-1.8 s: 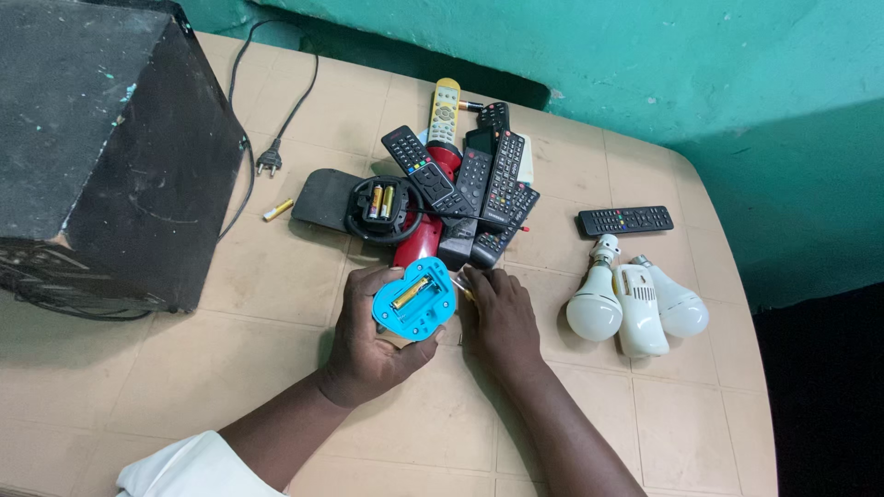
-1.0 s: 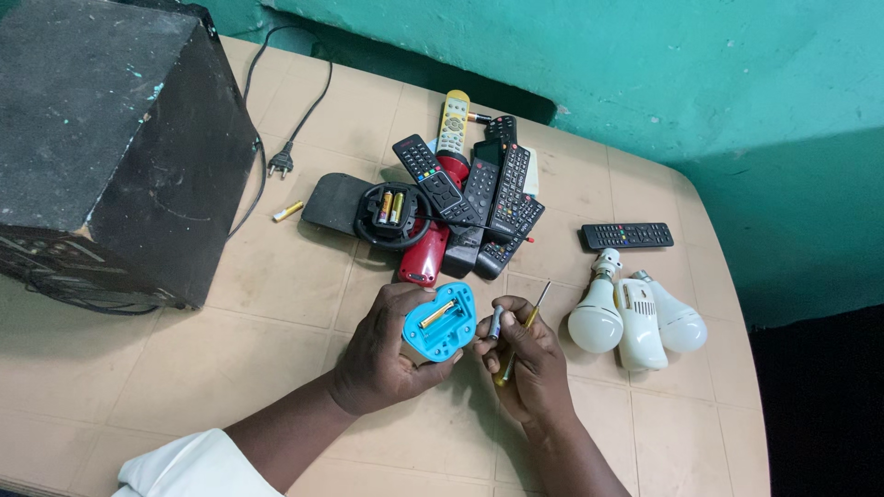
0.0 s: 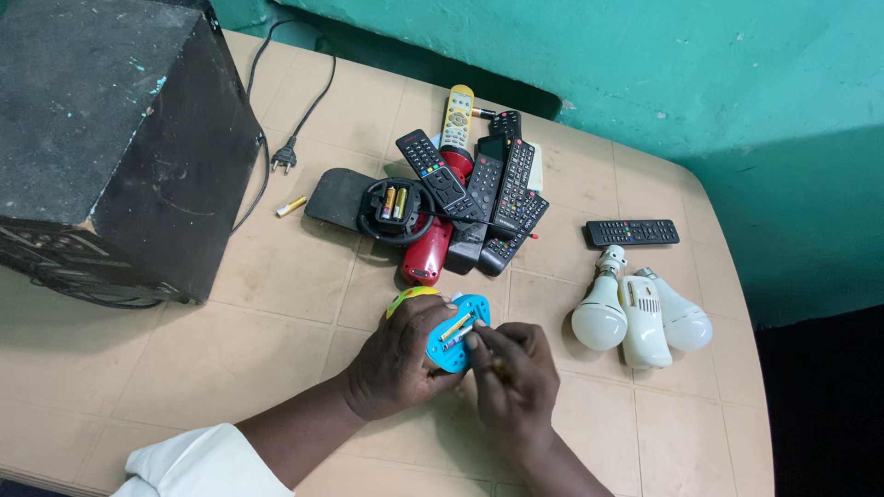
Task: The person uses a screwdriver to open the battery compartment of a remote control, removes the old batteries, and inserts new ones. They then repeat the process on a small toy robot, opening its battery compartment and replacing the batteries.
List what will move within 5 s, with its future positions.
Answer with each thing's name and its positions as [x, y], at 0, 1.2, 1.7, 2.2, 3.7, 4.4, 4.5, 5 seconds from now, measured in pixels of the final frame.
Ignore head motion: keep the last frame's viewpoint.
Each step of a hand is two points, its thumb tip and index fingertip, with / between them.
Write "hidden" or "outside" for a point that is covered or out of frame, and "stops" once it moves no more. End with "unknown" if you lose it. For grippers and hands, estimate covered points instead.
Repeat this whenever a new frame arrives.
toy robot with yellow head and blue feet: [446, 329] [444, 327] [453, 334] [480, 322] [489, 300] [495, 297] [494, 296] [480, 307]
yellow-handled screwdriver: [503, 370] [518, 367] [520, 336] [520, 333] [532, 325] [534, 324] [531, 322] [523, 332]
left hand: [460, 374]/[452, 310] [460, 370]/[447, 306] [462, 389]/[475, 330] [471, 385]/[512, 376] [461, 342]/[448, 309] [466, 349]/[462, 320] [463, 348]/[461, 321] [453, 331]/[444, 305]
right hand: [472, 343]/[479, 327] [489, 343]/[489, 319] [484, 345]/[482, 325] [509, 339]/[487, 311] [490, 328]/[504, 290] [491, 324]/[508, 286] [490, 324]/[507, 285] [479, 335]/[499, 283]

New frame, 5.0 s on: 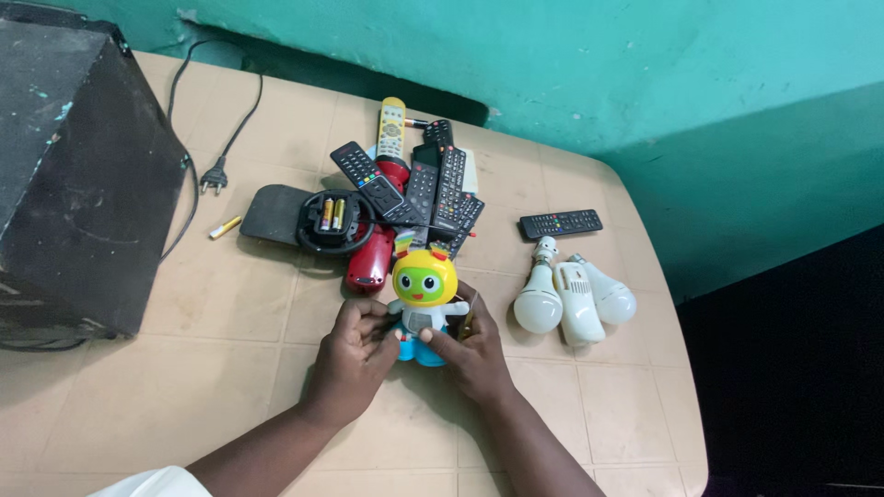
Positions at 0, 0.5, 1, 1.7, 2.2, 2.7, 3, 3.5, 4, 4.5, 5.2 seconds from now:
toy robot with yellow head and blue feet: [424, 306] [448, 323] [586, 201] [570, 171] stops
yellow-handled screwdriver: [467, 326] [557, 247] [636, 179] [605, 157] [549, 220] [467, 313] [467, 329] [468, 332] [471, 332] [452, 362] [458, 349]
black steering-wheel controller with antenna: [334, 222] [334, 222] [334, 222] [334, 222] [334, 222] [334, 222] [339, 219] [327, 224] [416, 302] [396, 319] [374, 321]
left hand: [400, 333]/[390, 309] [412, 345]/[401, 312] [415, 338]/[406, 315] [414, 334]/[406, 314] [408, 332]/[399, 312] [326, 269]/[305, 240] [333, 263]/[319, 215] [314, 258]/[294, 224] [389, 310]/[399, 288] [389, 323]/[394, 277] [340, 299]/[398, 273]
right hand: [425, 333]/[440, 282] [444, 335]/[461, 290] [583, 204]/[603, 186] [572, 179]/[580, 161] [526, 205]/[524, 199] [444, 317]/[450, 314] [442, 328]/[444, 325] [443, 329]/[446, 323] [455, 317]/[437, 300] [420, 365]/[418, 321] [452, 351]/[453, 298]

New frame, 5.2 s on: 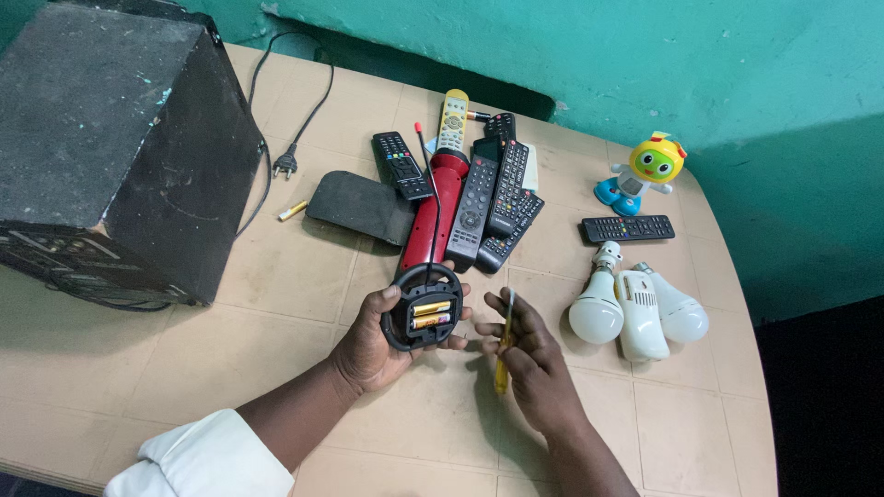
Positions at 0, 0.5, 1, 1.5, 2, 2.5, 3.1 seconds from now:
yellow-handled screwdriver: [504, 345] [471, 330] [470, 333] [473, 347] stops
black steering-wheel controller with antenna: [423, 308] [423, 309] [433, 314] stops
left hand: [394, 283]/[450, 263] [394, 281]/[451, 268] [415, 295]/[463, 283] [426, 301]/[466, 292] [417, 279]/[465, 284] [416, 281]/[460, 279] [426, 292]/[466, 286]
right hand: [499, 347]/[503, 293] [480, 351]/[474, 330] [481, 358]/[473, 329] [481, 350]/[466, 339] [490, 351]/[470, 339] [488, 345]/[467, 331] [488, 350]/[469, 339]

